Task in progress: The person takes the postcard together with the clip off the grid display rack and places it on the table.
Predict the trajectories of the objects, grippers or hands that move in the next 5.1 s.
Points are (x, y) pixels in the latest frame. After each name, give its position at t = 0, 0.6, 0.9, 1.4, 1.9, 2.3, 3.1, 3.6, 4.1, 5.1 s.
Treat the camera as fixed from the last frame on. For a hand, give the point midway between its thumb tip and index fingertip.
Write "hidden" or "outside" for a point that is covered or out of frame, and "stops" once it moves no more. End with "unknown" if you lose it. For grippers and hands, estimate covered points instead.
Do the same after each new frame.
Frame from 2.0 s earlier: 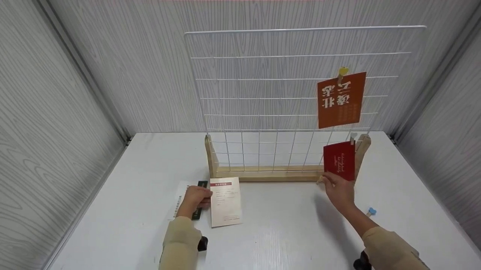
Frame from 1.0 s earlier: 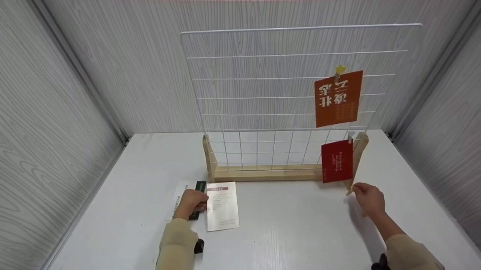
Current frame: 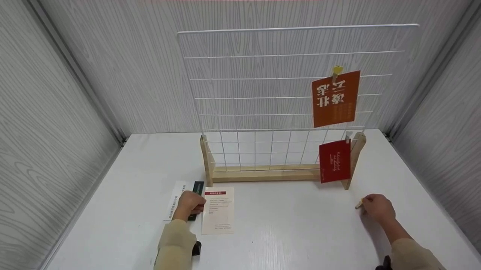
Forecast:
left hand: (201, 198) (202, 194) (201, 193) (201, 188) (204, 185) (217, 180) (244, 175) (263, 169) (276, 166) (303, 159)
right hand: (361, 197) (361, 200) (360, 200) (368, 188) (375, 168) (377, 154) (362, 135) (358, 133) (351, 132) (346, 129)

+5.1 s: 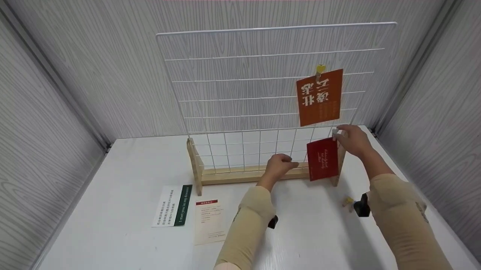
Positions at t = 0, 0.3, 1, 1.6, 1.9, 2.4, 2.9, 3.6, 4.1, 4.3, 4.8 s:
dark red postcard: (322, 159) (322, 159) (323, 158) (324, 160) (324, 160) (324, 161) (323, 160) (321, 162) (320, 164) (321, 165) (319, 170)
wooden clip with white top: (334, 135) (334, 135) (334, 135) (334, 135) (335, 134) (334, 135) (334, 135) (335, 134) (338, 133) (340, 134) (350, 136)
left hand: (292, 158) (298, 152) (305, 147) (308, 147) (308, 146) (307, 147) (307, 148) (304, 149) (304, 152) (304, 152) (300, 154)
right hand: (332, 127) (332, 126) (332, 124) (331, 125) (331, 126) (332, 126) (333, 125) (334, 125) (336, 124) (341, 124) (348, 129)

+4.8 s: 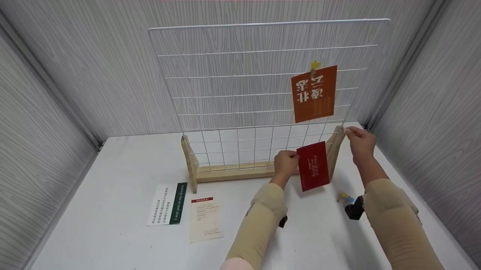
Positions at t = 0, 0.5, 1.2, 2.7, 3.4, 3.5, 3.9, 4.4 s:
dark red postcard: (313, 167) (307, 170) (303, 175) (277, 192) (264, 196) (263, 197) (260, 200) (254, 203)
wooden clip with white top: (343, 133) (351, 142) (355, 155) (361, 176) (365, 184) (366, 185) (366, 194) (363, 200)
left hand: (294, 151) (289, 154) (283, 158) (258, 174) (245, 178) (243, 179) (241, 181) (233, 186)
right hand: (342, 125) (350, 133) (353, 145) (359, 166) (362, 174) (363, 175) (363, 183) (361, 190)

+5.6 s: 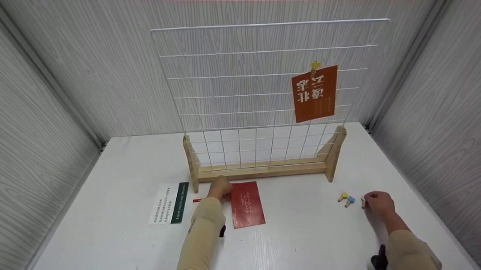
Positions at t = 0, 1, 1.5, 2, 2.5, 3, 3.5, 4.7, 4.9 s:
left hand: (227, 187) (226, 186) (227, 182) (231, 167) (235, 157) (245, 148) (253, 138) (276, 122) (281, 121)
right hand: (362, 193) (367, 192) (375, 186) (383, 171) (381, 158) (381, 141) (379, 129) (363, 93) (357, 86)

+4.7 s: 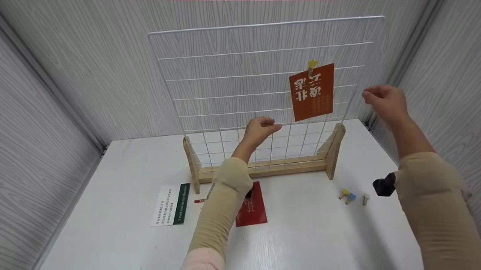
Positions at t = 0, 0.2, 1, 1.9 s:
left hand: (275, 121) (280, 119) (289, 112) (290, 111)
right hand: (360, 90) (354, 83) (335, 60) (315, 56)

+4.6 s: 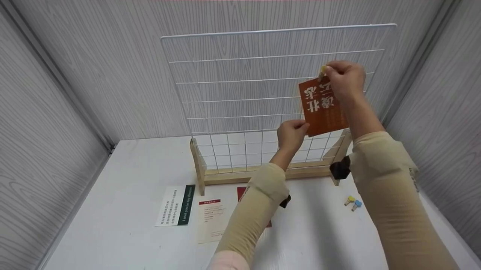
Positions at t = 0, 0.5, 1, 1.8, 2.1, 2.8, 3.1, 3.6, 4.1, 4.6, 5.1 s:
orange postcard with Chinese characters: (325, 106) (325, 108) (326, 111) (318, 118) (316, 120) (311, 128) (309, 132) (307, 142) (306, 151) (303, 160) (301, 171)
wooden clip with yellow top: (322, 73) (326, 71) (337, 70) (348, 73) (355, 77) (368, 89) (373, 98) (375, 117) (375, 133) (382, 148) (385, 162)
left hand: (305, 120) (304, 123) (305, 125) (299, 131) (297, 134) (293, 140) (291, 144) (288, 153) (286, 160) (285, 169) (284, 178)
right hand: (321, 63) (325, 61) (334, 59) (347, 65) (354, 67) (368, 80) (374, 89) (376, 110) (375, 125) (381, 140) (382, 156)

